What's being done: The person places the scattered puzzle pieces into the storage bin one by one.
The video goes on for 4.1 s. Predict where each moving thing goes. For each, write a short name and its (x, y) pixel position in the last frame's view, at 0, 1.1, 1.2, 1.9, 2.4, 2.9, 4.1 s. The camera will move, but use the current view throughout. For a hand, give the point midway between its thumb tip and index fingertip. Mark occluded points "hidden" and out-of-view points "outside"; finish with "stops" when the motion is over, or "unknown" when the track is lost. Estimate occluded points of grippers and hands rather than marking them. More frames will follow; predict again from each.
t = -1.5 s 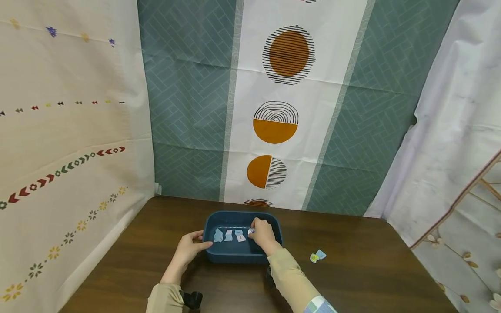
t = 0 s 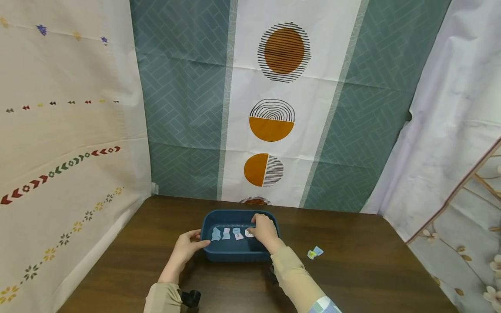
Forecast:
right hand: (248, 227) (275, 217) (278, 218) (308, 233) (316, 246) (317, 252) (317, 246)

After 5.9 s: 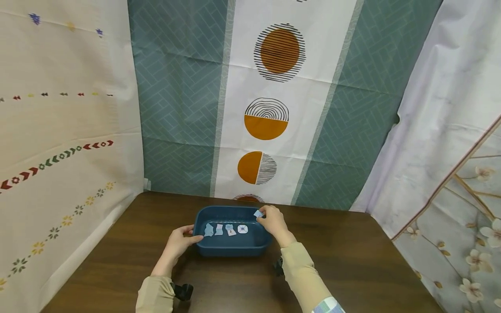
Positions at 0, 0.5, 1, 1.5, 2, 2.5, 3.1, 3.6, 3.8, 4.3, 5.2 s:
light blue square puzzle piece: (258, 214) (236, 220) (219, 232) (212, 241) stops
right hand: (256, 216) (234, 223) (216, 234) (209, 241) (209, 244) (209, 242) (220, 229) (246, 219) (260, 216) (288, 226) (298, 248)

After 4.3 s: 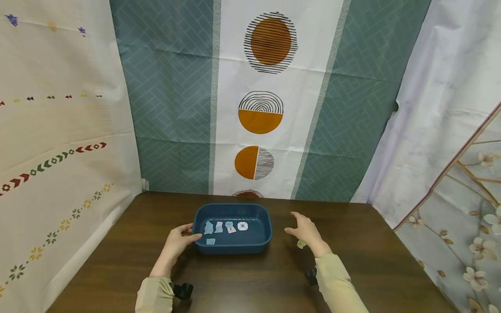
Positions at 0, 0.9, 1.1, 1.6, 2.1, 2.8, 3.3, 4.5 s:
yellow-green puzzle piece: (301, 244) (300, 244) (301, 243) (300, 243) (301, 243) (300, 237) (290, 224) (239, 225)
right hand: (287, 221) (297, 243) (298, 244) (298, 245) (298, 245) (298, 239) (288, 225) (234, 226)

